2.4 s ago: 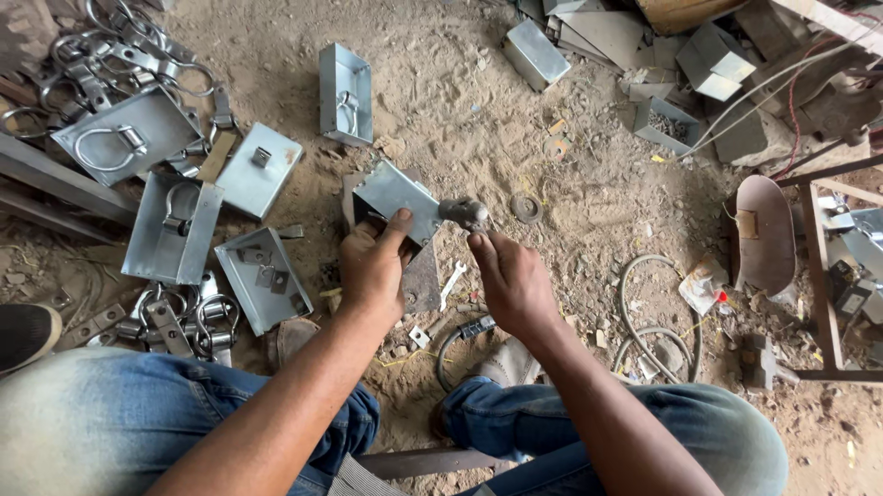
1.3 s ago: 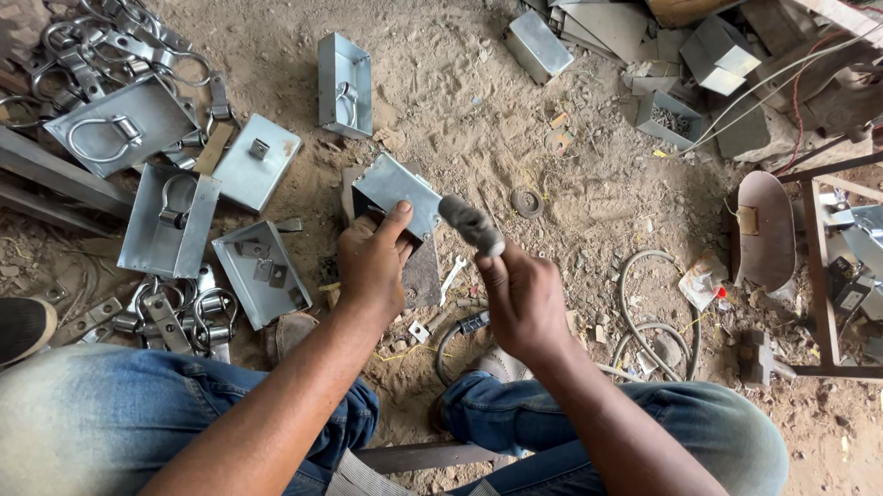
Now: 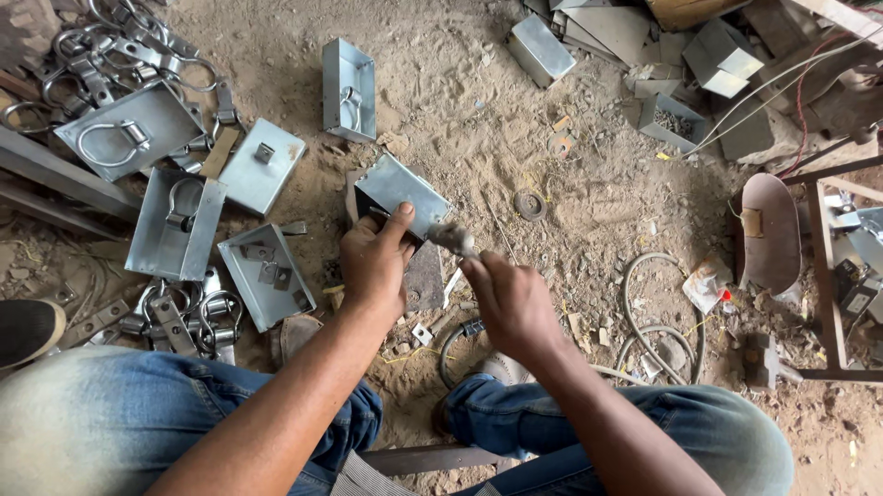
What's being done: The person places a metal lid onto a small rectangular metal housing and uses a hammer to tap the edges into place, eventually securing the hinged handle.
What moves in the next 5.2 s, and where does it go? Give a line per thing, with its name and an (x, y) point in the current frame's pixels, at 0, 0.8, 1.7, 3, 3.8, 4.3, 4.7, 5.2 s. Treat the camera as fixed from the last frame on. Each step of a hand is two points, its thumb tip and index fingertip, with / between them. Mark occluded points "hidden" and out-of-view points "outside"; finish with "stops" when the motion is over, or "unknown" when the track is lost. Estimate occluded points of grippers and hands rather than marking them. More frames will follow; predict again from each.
metal housing with ring handle: (402, 203) (402, 200) (408, 196) (411, 196) (412, 195) (429, 203) (440, 223) (442, 217)
ball-peen hammer: (453, 240) (480, 212) (493, 205) (487, 209) (506, 205) (534, 199) (519, 206) (524, 204)
left hand: (405, 206)/(403, 220) (404, 210)/(404, 218) (409, 209)/(409, 219) (408, 210)/(407, 220) (410, 208)/(410, 220) (412, 208)/(417, 212) (437, 233)/(442, 230) (445, 252)/(436, 248)
right hand: (471, 261)/(477, 291) (502, 238)/(499, 272) (496, 230)/(494, 260) (505, 243)/(501, 275) (509, 230)/(504, 269) (538, 227)/(532, 266) (518, 233)/(511, 262) (533, 224)/(515, 247)

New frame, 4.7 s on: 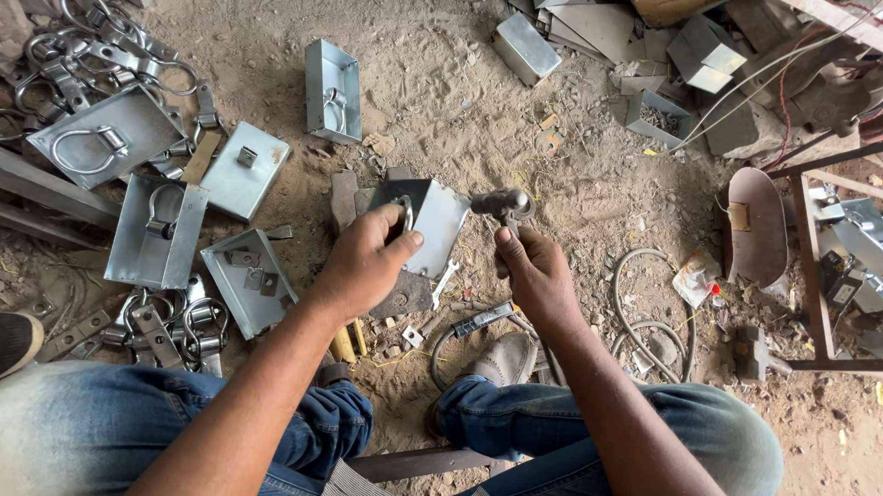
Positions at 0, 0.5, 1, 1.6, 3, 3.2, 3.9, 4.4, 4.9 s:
metal housing with ring handle: (422, 225) (424, 218) (434, 229) (409, 232) (402, 232) (403, 229) (410, 231) (406, 229) (435, 220)
ball-peen hammer: (502, 204) (508, 202) (504, 210) (491, 210) (512, 217) (478, 221) (468, 202) (469, 202) (439, 240)
left hand: (420, 235)/(425, 231) (429, 254)/(419, 250) (452, 302)/(443, 285) (427, 258)/(393, 181) (409, 269)/(377, 205) (411, 267)/(377, 205) (414, 270)/(379, 207) (412, 268)/(378, 206) (433, 255)/(400, 198)
right hand: (502, 232)/(497, 261) (517, 222)/(500, 246) (479, 260)/(497, 258) (462, 278)/(470, 262) (518, 251)/(509, 288) (499, 245)/(500, 283) (484, 227)/(485, 267) (487, 234)/(487, 274) (455, 263)/(456, 300)

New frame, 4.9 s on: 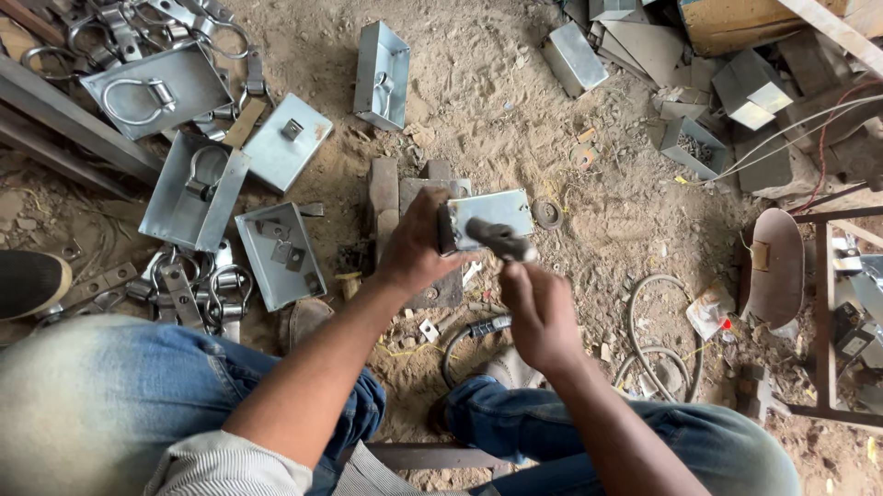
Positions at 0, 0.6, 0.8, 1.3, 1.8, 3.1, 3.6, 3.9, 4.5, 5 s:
metal housing with ring handle: (490, 220) (491, 217) (491, 216) (491, 217) (493, 215) (398, 232) stops
ball-peen hammer: (501, 241) (507, 257) (494, 236) (486, 230) (481, 199) (514, 255) (496, 253) (490, 247) (494, 244) (513, 226)
left hand: (481, 254)/(461, 194) (480, 259)/(460, 202) (479, 257)/(462, 203) (478, 257)/(459, 200) (479, 259)/(459, 197) (400, 230)/(441, 204) (401, 235)/(442, 201) (407, 236)/(442, 204) (412, 238)/(441, 206) (417, 239)/(437, 213)
right hand: (515, 267)/(508, 303) (512, 277)/(508, 310) (513, 267)/(509, 297) (499, 254)/(498, 292) (510, 237)/(496, 270) (523, 273)/(515, 305) (516, 270)/(504, 297) (510, 262)/(502, 291) (511, 257)/(504, 290) (523, 251)/(509, 280)

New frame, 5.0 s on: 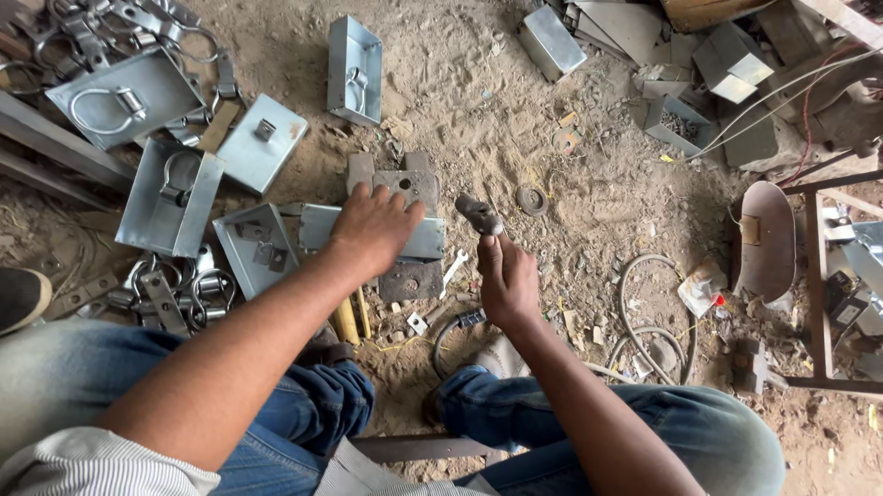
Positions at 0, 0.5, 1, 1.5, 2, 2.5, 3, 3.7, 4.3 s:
metal housing with ring handle: (373, 234) (372, 234) (390, 235) (382, 240) (363, 235) (357, 222) stops
ball-peen hammer: (480, 215) (480, 214) (503, 201) (508, 200) (501, 201) (484, 224) (458, 241) (446, 231) (457, 222)
left hand: (388, 234)/(406, 207) (384, 237)/(411, 198) (431, 212)/(377, 145) (433, 229)/(404, 227) (412, 196)/(365, 216) (394, 171)/(358, 208) (391, 172)/(358, 207) stops
right hand: (490, 239)/(481, 269) (493, 230)/(483, 262) (509, 222)/(498, 255) (517, 220)/(503, 254) (507, 222)/(496, 255) (497, 248)/(486, 275) (464, 255)/(465, 285) (465, 246)/(464, 274) (468, 237)/(463, 262)

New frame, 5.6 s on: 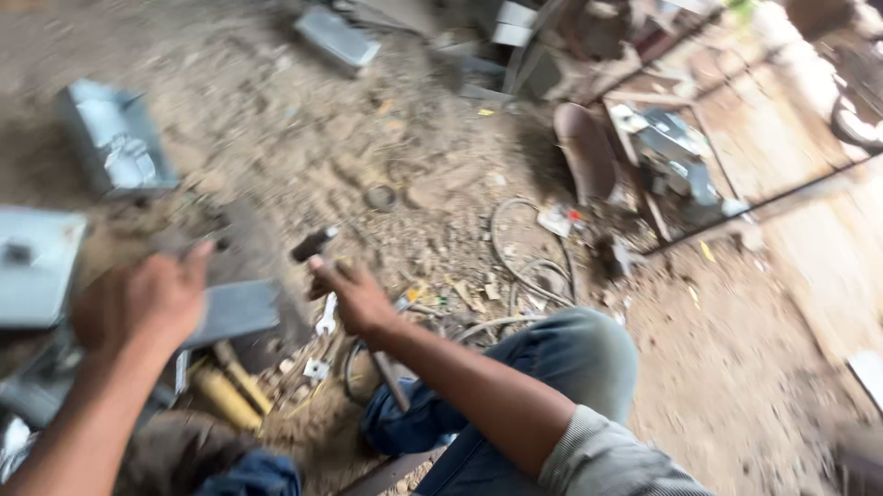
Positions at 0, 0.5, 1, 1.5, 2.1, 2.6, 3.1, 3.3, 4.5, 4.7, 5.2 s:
metal housing with ring handle: (200, 314) (234, 299) (240, 303) (230, 337) (194, 299) (188, 296) (196, 301) (188, 307) (197, 304) stops
ball-peen hammer: (315, 244) (315, 260) (323, 241) (292, 245) (281, 265) (272, 267) (315, 267) (327, 258) (308, 262) (297, 278) (309, 262)
left hand: (200, 248)/(173, 291) (244, 273)/(201, 305) (251, 301)/(217, 305) (208, 337)/(207, 306) (187, 301)/(184, 272) (180, 286)/(182, 275) (213, 282)/(213, 258) (203, 289)/(209, 261) (216, 285)/(229, 264) (216, 293)/(230, 263) (218, 294)/(231, 263)
right hand: (312, 256)/(321, 267) (307, 262)/(297, 304) (295, 294)/(305, 292) (285, 324)/(297, 296) (294, 280)/(294, 288) (282, 286)/(286, 294) (332, 274)/(330, 283) (351, 284)/(339, 292) (325, 292)/(324, 290) (302, 289)/(318, 298) (323, 268)/(329, 298)

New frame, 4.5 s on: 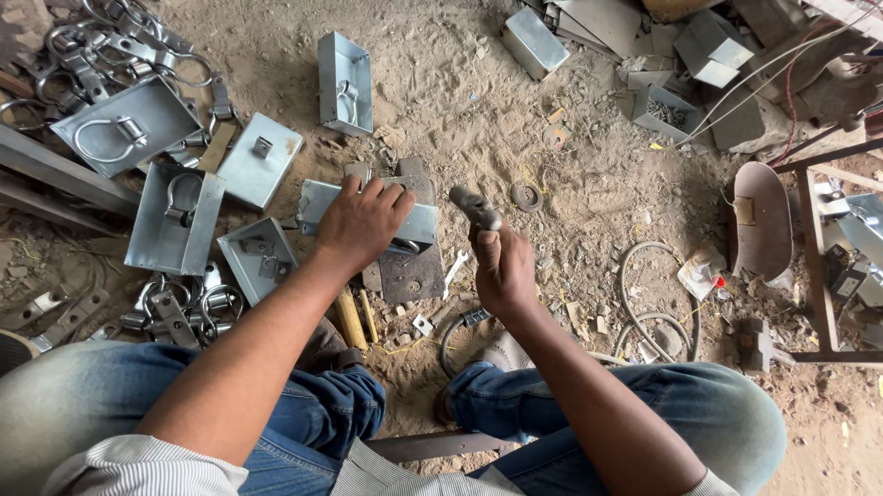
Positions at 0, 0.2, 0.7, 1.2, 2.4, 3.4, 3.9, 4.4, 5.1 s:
metal housing with ring handle: (368, 216) (368, 219) (370, 217) (369, 221) (421, 237) (413, 209) (439, 232) (434, 253) (436, 249)
ball-peen hammer: (476, 209) (455, 223) (469, 212) (472, 214) (533, 184) (517, 196) (512, 209) (502, 215) (500, 210)
left hand: (388, 207)/(402, 194) (386, 212)/(404, 192) (385, 215)/(403, 193) (386, 213)/(401, 192) (435, 241)/(443, 185) (410, 186)/(402, 171) (434, 191)/(419, 179) (422, 202)/(410, 173) (401, 167)/(413, 151)
right hand: (487, 238)/(474, 241) (461, 231)/(461, 248) (483, 221)/(470, 252) (487, 223)/(474, 251) (558, 195)/(513, 215) (513, 216)/(499, 201) (471, 252)/(482, 215) (472, 264)/(483, 244) (472, 244)/(479, 232)

